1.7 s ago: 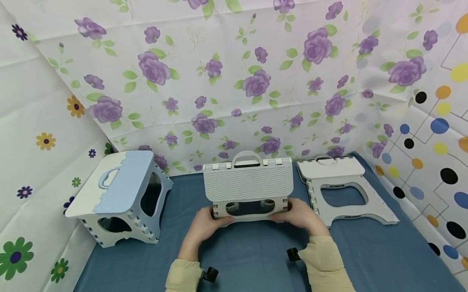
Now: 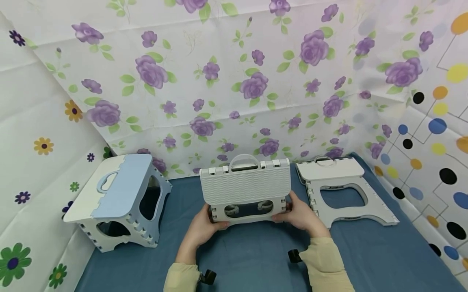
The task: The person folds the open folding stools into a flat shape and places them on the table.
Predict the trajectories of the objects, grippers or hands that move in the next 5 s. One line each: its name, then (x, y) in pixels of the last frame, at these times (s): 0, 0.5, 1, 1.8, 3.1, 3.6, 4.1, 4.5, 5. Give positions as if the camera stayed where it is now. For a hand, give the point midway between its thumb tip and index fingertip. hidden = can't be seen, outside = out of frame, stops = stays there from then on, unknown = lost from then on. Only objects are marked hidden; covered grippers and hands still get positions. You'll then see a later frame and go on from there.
gray and white folding stool: (246, 193) (245, 193) (246, 194) (245, 193) (253, 199) (258, 205) (263, 202) (265, 200) (267, 199)
left hand: (222, 208) (221, 209) (221, 211) (222, 212) (230, 214) (235, 219) (237, 218) (240, 217) (241, 219)
right hand: (272, 201) (272, 201) (271, 205) (274, 209) (286, 208) (292, 213) (296, 212) (297, 212) (295, 208)

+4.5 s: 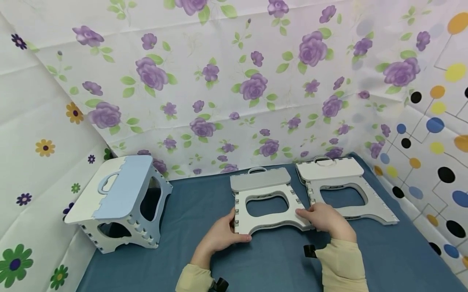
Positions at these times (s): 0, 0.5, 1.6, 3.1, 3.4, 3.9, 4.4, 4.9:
left hand: (240, 217) (242, 219) (241, 221) (165, 209) (136, 220) stops
right hand: (297, 212) (295, 207) (297, 208) (294, 192) (292, 194) (290, 195) (288, 198) (284, 202)

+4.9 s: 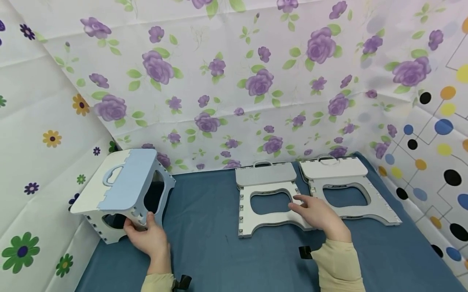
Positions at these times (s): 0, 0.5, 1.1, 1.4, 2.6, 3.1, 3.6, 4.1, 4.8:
blue and white folding stool: (126, 194) (130, 195) (136, 194) (141, 194) (148, 193) (158, 191) (166, 191) (180, 198) (173, 193)
left hand: (141, 209) (150, 206) (152, 204) (157, 204) (165, 213) (170, 211) (172, 213) (167, 215) (151, 209)
right hand: (286, 199) (284, 202) (283, 203) (282, 203) (263, 205) (263, 206) (261, 207) (252, 210) (216, 208)

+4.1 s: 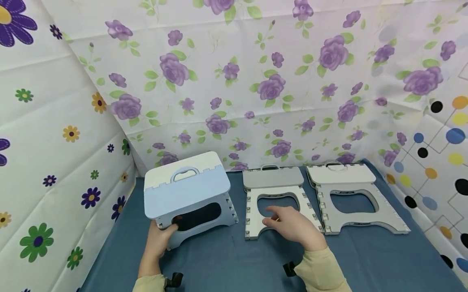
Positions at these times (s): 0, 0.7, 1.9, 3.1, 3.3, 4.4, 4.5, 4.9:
left hand: (175, 214) (160, 207) (172, 210) stops
right hand: (260, 212) (224, 209) (222, 209) stops

